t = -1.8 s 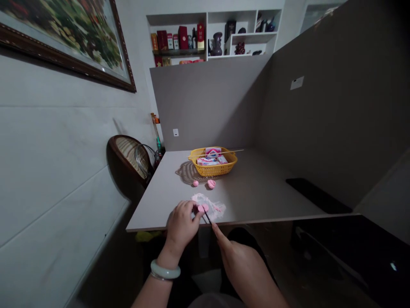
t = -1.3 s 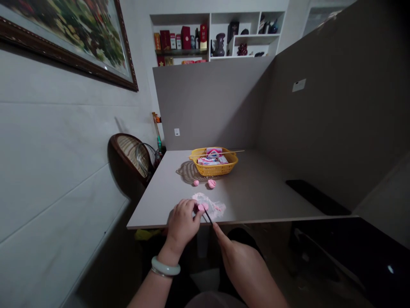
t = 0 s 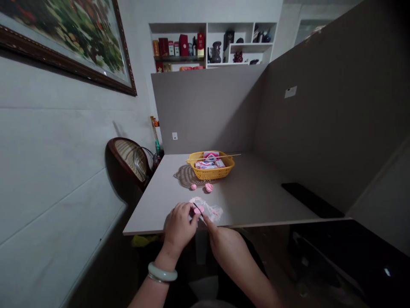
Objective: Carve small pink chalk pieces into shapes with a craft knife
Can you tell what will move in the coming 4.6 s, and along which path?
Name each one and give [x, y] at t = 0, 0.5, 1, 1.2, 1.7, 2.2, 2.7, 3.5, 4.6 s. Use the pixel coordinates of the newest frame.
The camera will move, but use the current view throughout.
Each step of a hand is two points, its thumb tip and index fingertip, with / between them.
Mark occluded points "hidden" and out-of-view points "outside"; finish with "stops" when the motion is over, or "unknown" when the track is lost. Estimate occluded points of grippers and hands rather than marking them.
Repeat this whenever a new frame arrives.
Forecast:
craft knife: [202, 215] [202, 215] [203, 215] [207, 224] [209, 225] [207, 223] [206, 220] [203, 214] [209, 225]
right hand: [222, 239]/[207, 217] [221, 238]/[206, 218] [221, 239]/[206, 218] [227, 250]/[210, 226] [227, 250]/[210, 226] [225, 248]/[209, 224] [224, 245]/[208, 221] [217, 234]/[204, 214] [226, 247]/[211, 224]

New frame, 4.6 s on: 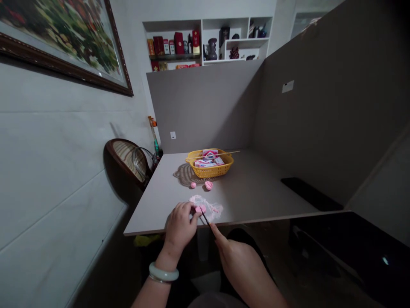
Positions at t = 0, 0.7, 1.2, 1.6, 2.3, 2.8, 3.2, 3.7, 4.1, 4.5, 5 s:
craft knife: [208, 222] [203, 212] [203, 215] [202, 213] [205, 216] [205, 216] [207, 219] [204, 215] [208, 221] [208, 222] [204, 213]
right hand: [225, 243]/[211, 222] [219, 235]/[206, 214] [221, 238]/[207, 216] [218, 233]/[205, 212] [221, 238]/[207, 216] [222, 239]/[208, 217] [223, 242]/[208, 219] [222, 239]/[207, 217] [227, 245]/[210, 223] [228, 248]/[210, 223] [219, 232]/[206, 211]

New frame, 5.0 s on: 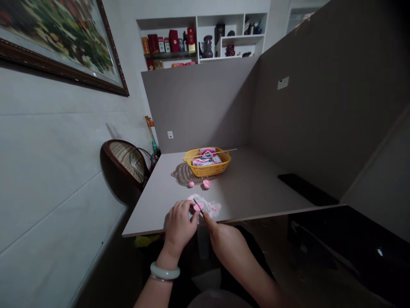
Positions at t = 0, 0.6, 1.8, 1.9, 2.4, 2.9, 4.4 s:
right hand: [218, 230]/[204, 210] [219, 234]/[204, 214] [225, 241]/[208, 219] [218, 232]/[204, 213] stops

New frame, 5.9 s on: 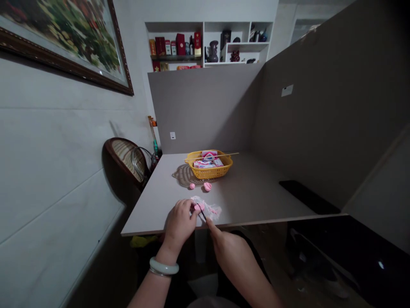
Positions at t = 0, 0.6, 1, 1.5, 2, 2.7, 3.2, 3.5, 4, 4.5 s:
right hand: [222, 240]/[207, 218] [222, 242]/[208, 220] [223, 242]/[209, 221] [213, 227]/[203, 210] [214, 226]/[202, 210] [223, 246]/[207, 222] [222, 243]/[208, 221] [224, 242]/[209, 222] [231, 230]/[211, 219] [224, 227]/[211, 218]

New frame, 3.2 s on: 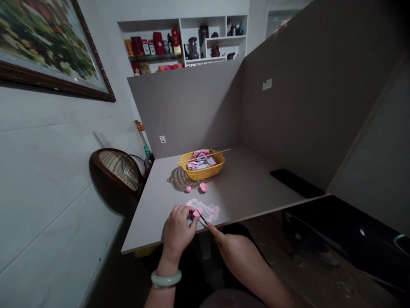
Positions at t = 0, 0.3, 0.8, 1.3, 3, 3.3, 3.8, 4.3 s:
left hand: [196, 215]/[195, 214] [197, 216]/[194, 217] [198, 214]/[196, 216] [197, 214]/[196, 215] [194, 215]/[196, 216] [196, 214]/[198, 214] [196, 215]/[194, 205] [200, 222]/[203, 210]
right hand: [224, 242]/[208, 223] [226, 241]/[209, 224] [231, 228]/[211, 220] [224, 226]/[210, 220] [223, 231]/[208, 222] [226, 233]/[210, 223] [225, 236]/[207, 223] [230, 237]/[210, 222]

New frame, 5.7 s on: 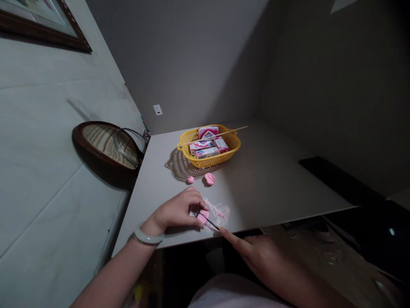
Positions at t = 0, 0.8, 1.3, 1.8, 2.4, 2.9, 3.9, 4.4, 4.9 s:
craft knife: [215, 226] [209, 222] [211, 224] [217, 228] [218, 230] [210, 222] [208, 216] [218, 226] [216, 223]
left hand: [207, 230]/[207, 214] [205, 229]/[206, 213] [206, 228]/[206, 213] [205, 227]/[206, 212] [207, 229]/[207, 214] [207, 228]/[208, 215] [206, 220]/[208, 206] [206, 219]/[207, 205] [201, 221]/[206, 206]
right hand: [249, 247]/[220, 231] [245, 244]/[216, 228] [248, 249]/[216, 230] [248, 251]/[220, 232] [254, 255]/[221, 233] [244, 250]/[215, 228] [240, 245]/[213, 224] [246, 255]/[223, 232] [255, 255]/[221, 227]

